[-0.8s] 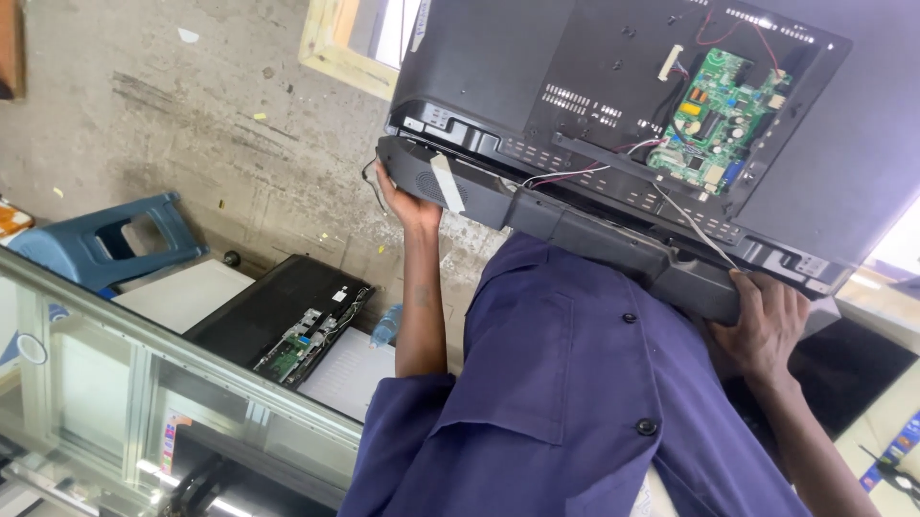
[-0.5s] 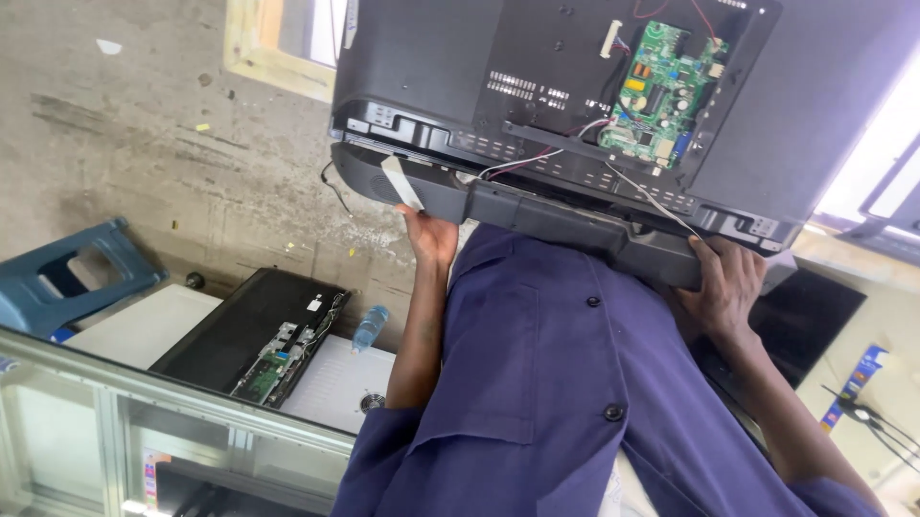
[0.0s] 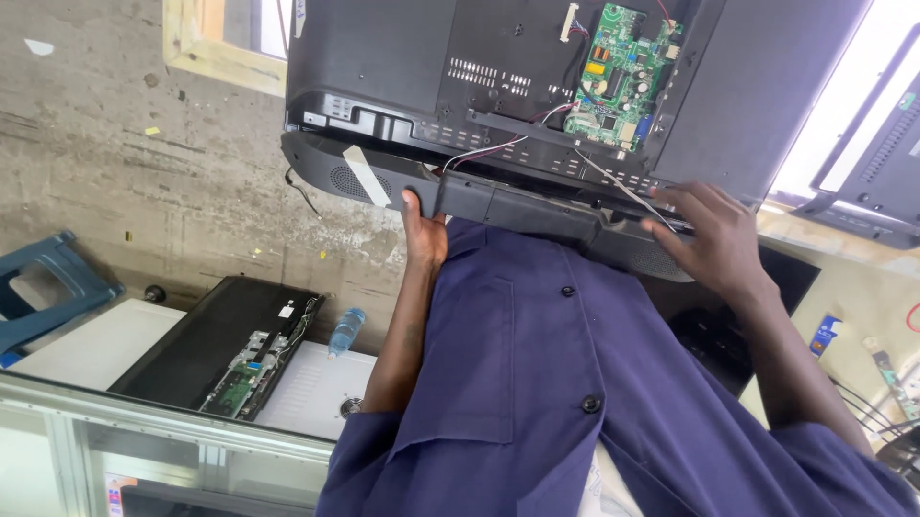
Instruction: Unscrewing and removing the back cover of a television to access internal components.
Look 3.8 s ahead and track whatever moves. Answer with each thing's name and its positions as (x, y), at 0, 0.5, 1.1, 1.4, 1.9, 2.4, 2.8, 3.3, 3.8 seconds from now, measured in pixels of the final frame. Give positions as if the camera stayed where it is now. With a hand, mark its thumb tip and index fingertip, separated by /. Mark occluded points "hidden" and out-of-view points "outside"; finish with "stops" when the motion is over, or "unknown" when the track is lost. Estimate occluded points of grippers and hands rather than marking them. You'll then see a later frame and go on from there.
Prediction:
white and black speaker wire: (622, 188) (597, 165) (607, 177) (612, 178) (616, 178) (608, 172) (601, 176) (605, 171) (555, 154)
right hand: (639, 224)/(650, 197) (589, 126)/(593, 119) (584, 123)/(593, 123) (582, 127)/(591, 123) (580, 123)/(586, 127) (553, 116)/(557, 117) (536, 121)/(550, 116) (581, 126)/(556, 127) (557, 169)/(559, 164)

